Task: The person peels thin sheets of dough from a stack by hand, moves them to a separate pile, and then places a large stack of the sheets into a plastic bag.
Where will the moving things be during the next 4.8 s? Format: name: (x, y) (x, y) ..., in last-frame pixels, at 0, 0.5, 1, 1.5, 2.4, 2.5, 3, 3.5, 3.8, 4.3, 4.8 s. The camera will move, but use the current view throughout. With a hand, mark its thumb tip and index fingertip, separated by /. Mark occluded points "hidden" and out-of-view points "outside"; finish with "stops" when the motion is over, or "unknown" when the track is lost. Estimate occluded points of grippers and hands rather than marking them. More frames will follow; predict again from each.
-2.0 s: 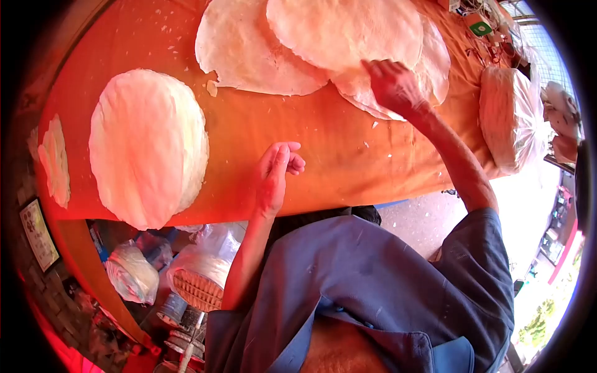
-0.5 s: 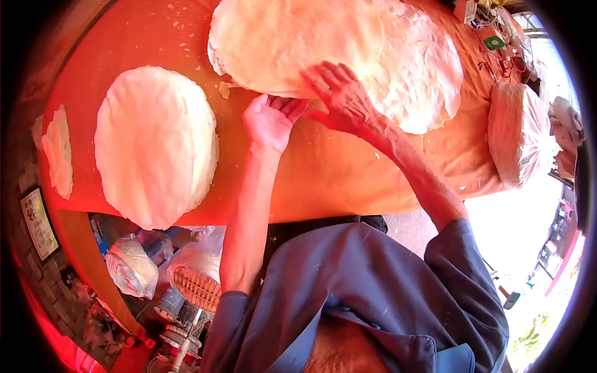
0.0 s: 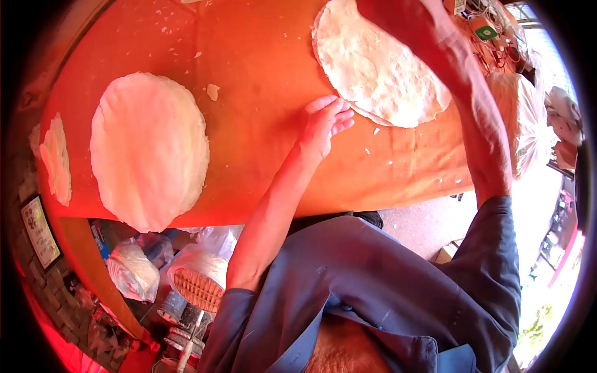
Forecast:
thin stack of dough sheets: (382, 63) (366, 73) (348, 85) (346, 84) (340, 99) (340, 100) (317, 78) (322, 109) (328, 107) (333, 111) (333, 113)

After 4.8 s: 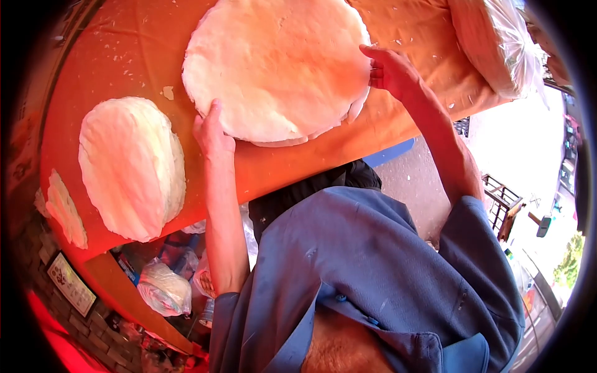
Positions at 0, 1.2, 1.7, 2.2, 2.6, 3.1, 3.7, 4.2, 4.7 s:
thick stack of dough sheets: (132, 168) (132, 168) (132, 168) (132, 168) (132, 168) (131, 176) (132, 186) (133, 180) (137, 171)
thin stack of dough sheets: (277, 67) (284, 71) (272, 86) (273, 91) (126, 144) (121, 188) (130, 183) (132, 178) hidden
left hand: (218, 101)/(214, 96) (221, 102)/(217, 96) (197, 115)/(194, 96) (214, 137)/(211, 124) (99, 199)/(92, 181) (122, 237)/(120, 235) (112, 231)/(116, 216) (114, 230)/(117, 214) (123, 230)/(127, 213)
right hand: (362, 47)/(361, 55) (371, 53)/(370, 60) (402, 83)/(356, 84) (366, 65)/(357, 54) outside (121, 135)/(128, 111) (131, 104)/(129, 113) (133, 110)/(138, 101) (132, 104)/(142, 98)

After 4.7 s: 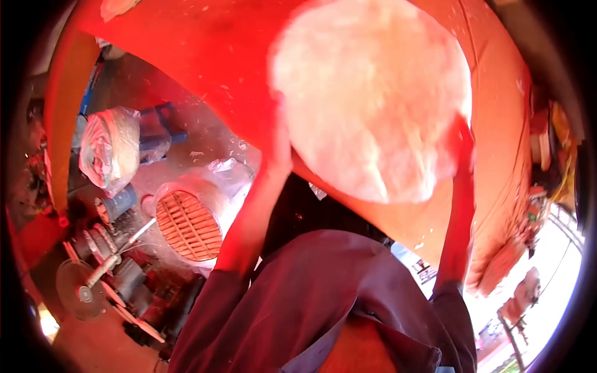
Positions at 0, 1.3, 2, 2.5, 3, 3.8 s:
round slatted bamboo lid: (188, 226) (188, 226) (188, 226) (188, 226) (189, 227) (121, 157)
left hand: (272, 98)/(285, 88) outside (331, 109)/(325, 80) (231, 224)/(229, 220) (219, 243)/(224, 239) (156, 195)/(151, 176)
right hand: (471, 122)/(459, 112) (460, 147)/(457, 146) (380, 57)/(388, 32) (391, 54)/(397, 33) (396, 52)/(402, 30) (381, 58)/(394, 36)

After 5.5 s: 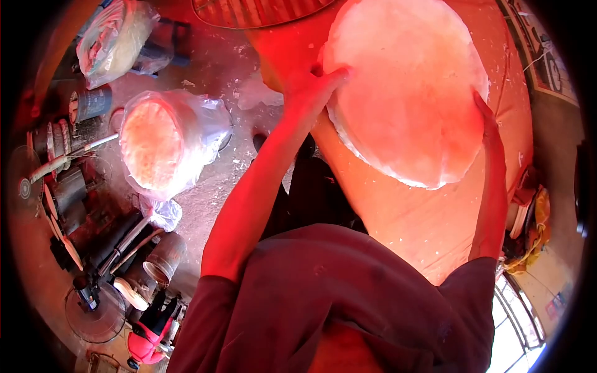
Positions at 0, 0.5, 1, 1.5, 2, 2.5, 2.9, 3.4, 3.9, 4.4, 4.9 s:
thick stack of dough sheets: (406, 91) (404, 89) (396, 96) (363, 123) (353, 141) (159, 152) (148, 153) (145, 153) (144, 151) (150, 152) (154, 152)
large clear plastic bag: (177, 142) (177, 142) (177, 142) (177, 142) (177, 142) (177, 142) (177, 142) (177, 142) (177, 142) (177, 142) (199, 145)
left hand: (346, 72)/(340, 72) (345, 72)/(336, 72) (328, 70)/(321, 66) (285, 88)/(298, 89) (261, 126)/(278, 112) (128, 190)/(135, 176) (128, 188)/(134, 179) (128, 190)/(135, 180) (127, 189)/(135, 179) (140, 186)/(148, 180) (150, 197)/(156, 194)
right hand: (475, 93)/(460, 89) (479, 87)/(460, 76) (471, 110)/(456, 99) (438, 159)/(425, 150) (440, 174)/(430, 163) (175, 116)/(182, 107) (143, 123)/(147, 118) (137, 124)/(132, 110) (138, 118)/(134, 106) (162, 109)/(163, 114) (186, 134)/(191, 138)

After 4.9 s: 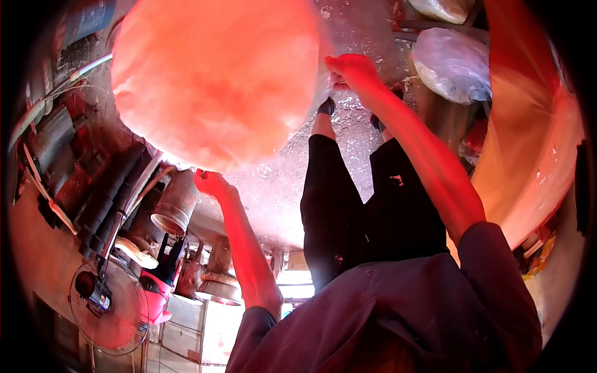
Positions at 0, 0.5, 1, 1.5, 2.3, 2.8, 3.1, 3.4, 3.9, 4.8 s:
large clear plastic bag: (321, 79) (332, 69) (319, 117) (312, 138) (283, 141) (228, 74) (228, 66) (215, 61) (210, 57) (199, 66)
left hand: (203, 156)/(208, 146) (233, 161)/(230, 156) (286, 131)/(287, 127) (298, 141)/(294, 138) (217, 152)/(212, 144) (178, 143)/(169, 149) (178, 139)/(182, 133) (166, 140)/(173, 126) (170, 133)/(173, 124) (131, 109)/(138, 105)
right hand: (326, 59)/(327, 69) (322, 82)/(331, 86) (339, 117)/(341, 111) (313, 121)/(323, 106) (327, 5)/(324, 8) outside outside outside outside (134, 2)/outside

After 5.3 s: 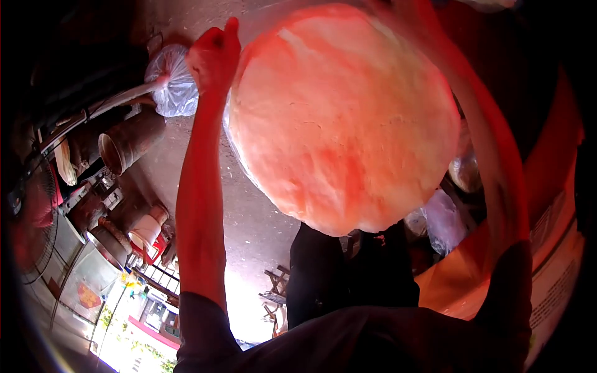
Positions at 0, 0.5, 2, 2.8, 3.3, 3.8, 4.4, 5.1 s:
round slatted bamboo lid: (533, 236) (533, 236) (533, 236) (533, 236) (536, 241) (365, 167) (420, 161) (474, 166)
large clear plastic bag: (338, 114) (335, 117) (307, 113) (322, 113) (323, 99) (332, 96) stops
left hand: (234, 26)/(227, 45) (224, 105)/(230, 105) (286, 201)/(281, 196) (276, 239)/(276, 227) (272, 189)/(270, 175) (249, 193)/(262, 189) (392, 185)/(400, 131) (515, 131)/(513, 106)
right hand: outside/(388, 2) (441, 70)/(436, 70) (398, 192)/(402, 193) (469, 230)/(471, 217) (516, 263)/(520, 251) (387, 230)/(378, 216) (554, 239)/(559, 236) (568, 191)/(570, 188)

